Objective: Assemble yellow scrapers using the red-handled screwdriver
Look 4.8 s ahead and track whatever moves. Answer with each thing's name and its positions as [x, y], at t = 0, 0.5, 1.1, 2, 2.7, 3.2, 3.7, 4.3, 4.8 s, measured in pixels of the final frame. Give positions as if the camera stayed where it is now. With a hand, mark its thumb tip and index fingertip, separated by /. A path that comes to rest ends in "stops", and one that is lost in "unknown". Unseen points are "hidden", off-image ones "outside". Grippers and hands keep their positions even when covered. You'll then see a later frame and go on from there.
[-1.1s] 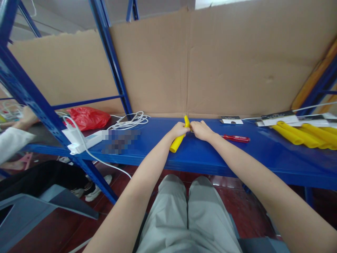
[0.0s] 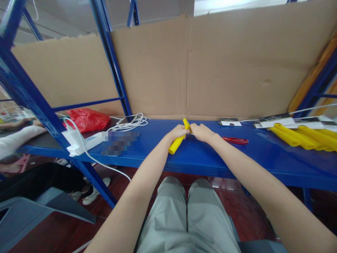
right hand: [195, 129]/[191, 130] [203, 126]/[199, 125] [209, 122]/[207, 122] [235, 129]/[234, 132] [232, 125]/[230, 129] [229, 124]/[227, 127] [230, 121]/[228, 122] [232, 124]/[231, 126] [234, 125]/[233, 127]

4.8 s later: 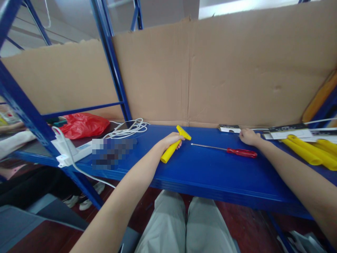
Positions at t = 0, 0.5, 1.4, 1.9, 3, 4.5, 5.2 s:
red-handled screwdriver: [225, 150] [225, 150] [224, 150] [218, 127] [214, 139] stops
left hand: [185, 139]/[184, 141] [184, 139]/[184, 140] [178, 135]/[174, 129] [179, 135]/[177, 130] [181, 136]/[181, 131] stops
right hand: [240, 134]/[239, 136] [245, 133]/[244, 134] [231, 155]/[232, 152] [223, 133]/[228, 131] [219, 142]/[223, 140] stops

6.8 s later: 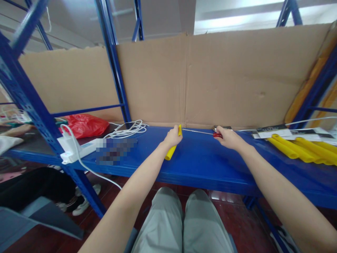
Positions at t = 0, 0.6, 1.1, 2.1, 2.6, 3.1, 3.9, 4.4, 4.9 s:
right hand: [216, 137]/[216, 136] [215, 137]/[215, 135] [215, 137]/[214, 136] [215, 138]/[215, 136] [215, 137]/[215, 136] [213, 140]/[214, 138] [213, 137]/[213, 134] [212, 137]/[212, 137] [209, 137]/[211, 141]

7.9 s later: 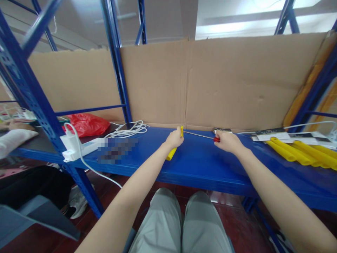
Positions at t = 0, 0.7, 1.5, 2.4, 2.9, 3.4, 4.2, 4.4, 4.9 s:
right hand: [217, 140]/[216, 139] [216, 144]/[216, 144] [215, 143]/[215, 145] [217, 143]/[217, 142] [217, 144]/[217, 144] [217, 145]/[218, 147] [216, 144]/[218, 143] stops

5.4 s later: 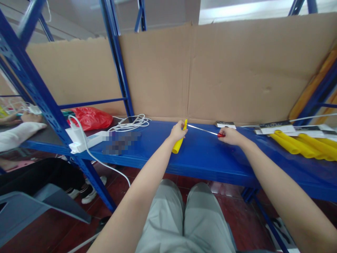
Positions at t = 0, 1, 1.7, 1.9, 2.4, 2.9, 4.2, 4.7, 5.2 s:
yellow plastic scraper: [180, 137] [184, 139] [189, 141] [190, 141] [189, 141] stops
red-handled screwdriver: [215, 134] [207, 140] stops
left hand: [187, 130]/[186, 126] [192, 133]/[193, 128] [198, 135]/[202, 132] [198, 135]/[201, 132] [198, 134]/[200, 131] [196, 134]/[196, 130] stops
right hand: [219, 137]/[219, 137] [208, 143]/[207, 142] [202, 130]/[201, 133] [203, 131]/[202, 134] [204, 131]/[203, 133] [228, 125]/[225, 127] [237, 135]/[232, 132] [234, 134]/[231, 131] [233, 134]/[229, 130]

